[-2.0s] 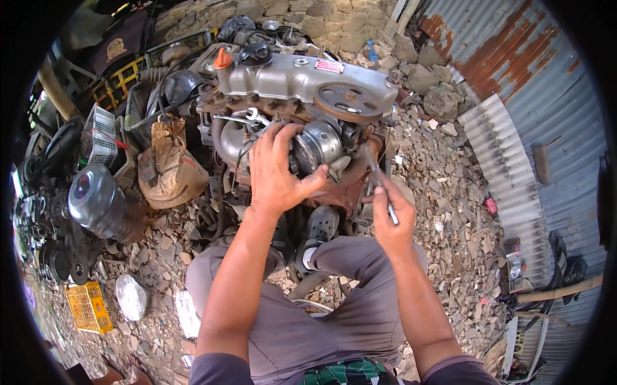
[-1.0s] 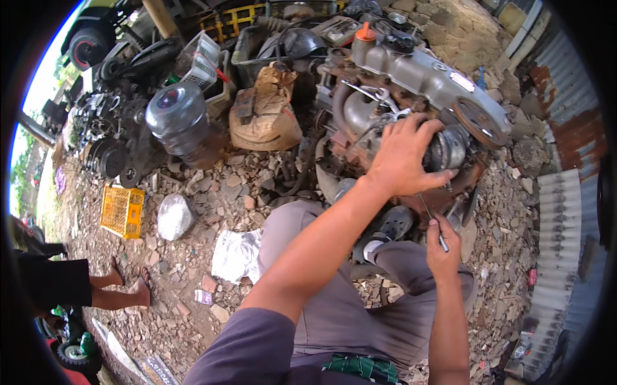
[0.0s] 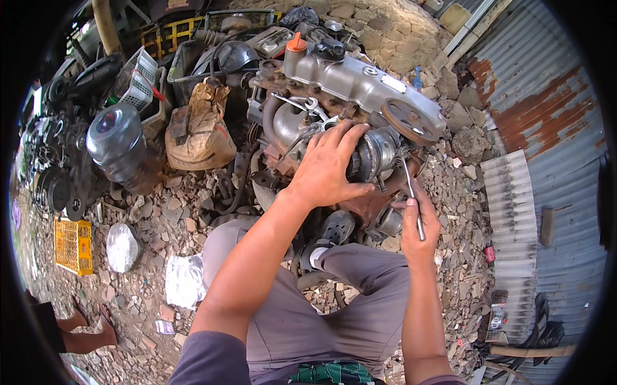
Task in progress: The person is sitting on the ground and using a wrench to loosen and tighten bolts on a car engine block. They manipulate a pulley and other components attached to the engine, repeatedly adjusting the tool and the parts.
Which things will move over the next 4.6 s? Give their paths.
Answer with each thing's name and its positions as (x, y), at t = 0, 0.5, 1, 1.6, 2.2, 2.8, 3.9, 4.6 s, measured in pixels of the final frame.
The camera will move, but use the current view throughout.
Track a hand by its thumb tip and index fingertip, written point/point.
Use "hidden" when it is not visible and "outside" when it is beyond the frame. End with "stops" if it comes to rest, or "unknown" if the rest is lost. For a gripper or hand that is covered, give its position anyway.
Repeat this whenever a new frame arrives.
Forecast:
long silver wrench: (413, 197) (416, 191) (403, 170) (415, 190) (389, 212) (388, 212) (432, 198) (423, 180)
metal pump with rusty pulley: (388, 144) (387, 144) (388, 143) (383, 144) (370, 144) (371, 143) (386, 145) (385, 144)
left hand: (369, 188)/(363, 124) (365, 186)/(360, 123) (363, 185)/(360, 127) (357, 182)/(355, 126) (356, 185)/(331, 120) (360, 185)/(333, 118) (359, 194)/(352, 121) (363, 189)/(351, 123)
right hand: (412, 204)/(414, 184) (417, 183)/(408, 183) (399, 162)/(401, 162) (419, 182)/(406, 180) (411, 195)/(386, 203) (406, 197)/(384, 207) (447, 199)/(432, 186) (422, 183)/(419, 169)

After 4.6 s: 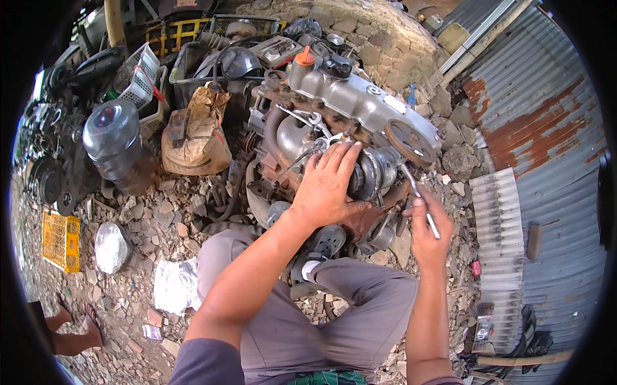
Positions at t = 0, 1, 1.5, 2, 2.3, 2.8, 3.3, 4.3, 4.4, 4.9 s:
long silver wrench: (419, 199) (424, 228) (443, 194) (416, 153) (419, 165) (422, 172) (427, 172) (434, 155) (434, 161) (439, 119)
left hand: (362, 205)/(356, 142) (363, 208)/(355, 144) (363, 206)/(354, 144) (366, 208)/(358, 145) (365, 209)/(363, 146) (364, 210)/(366, 148) (366, 212)/(369, 149) (368, 210)/(370, 150) (365, 212)/(368, 151) (366, 209)/(360, 147)
right hand: (419, 201)/(416, 188) (421, 226)/(419, 215) (448, 185)/(438, 183) (422, 161)/(424, 153) (430, 170)/(426, 161) (429, 174)/(429, 167) (434, 185)/(437, 177) (462, 172)/(456, 159) (460, 173)/(457, 165) (456, 138)/(459, 135)

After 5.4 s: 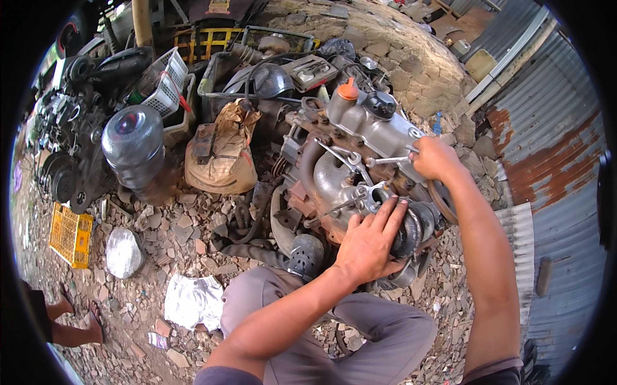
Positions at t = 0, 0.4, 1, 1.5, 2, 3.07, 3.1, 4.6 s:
long silver wrench: (393, 160) (388, 153) (377, 154) stops
small dark bolt: (412, 148) (432, 153) (461, 162) (469, 199) (471, 202) (460, 185) (461, 185) (468, 217)
left hand: (399, 261)/(402, 199) (399, 263)/(403, 202) (396, 259)/(399, 198) (401, 236)/(360, 221) (413, 235)/(398, 231) (402, 256)/(371, 219) (403, 257)/(372, 220) (411, 243)/(379, 212)
right hand: (414, 157)/(418, 154) (411, 157)/(416, 153) (452, 168)/(463, 166) (461, 196)/(460, 201) (463, 199)/(460, 204) (453, 175)/(444, 171) (452, 176)/(442, 172) (464, 207)/(462, 211)

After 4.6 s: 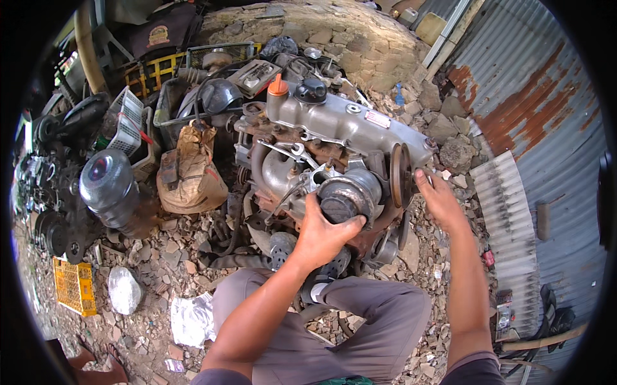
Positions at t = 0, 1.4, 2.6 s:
metal pump with rusty pulley: (364, 189) (373, 205) (373, 210)
small dark bolt: (429, 179) (423, 206) (429, 208)
left hand: (363, 219)/(328, 196) (376, 241)/(343, 189) (372, 244)/(335, 200)
right hand: (419, 170)/(423, 175) (407, 199)/(403, 191) (417, 199)/(410, 194)

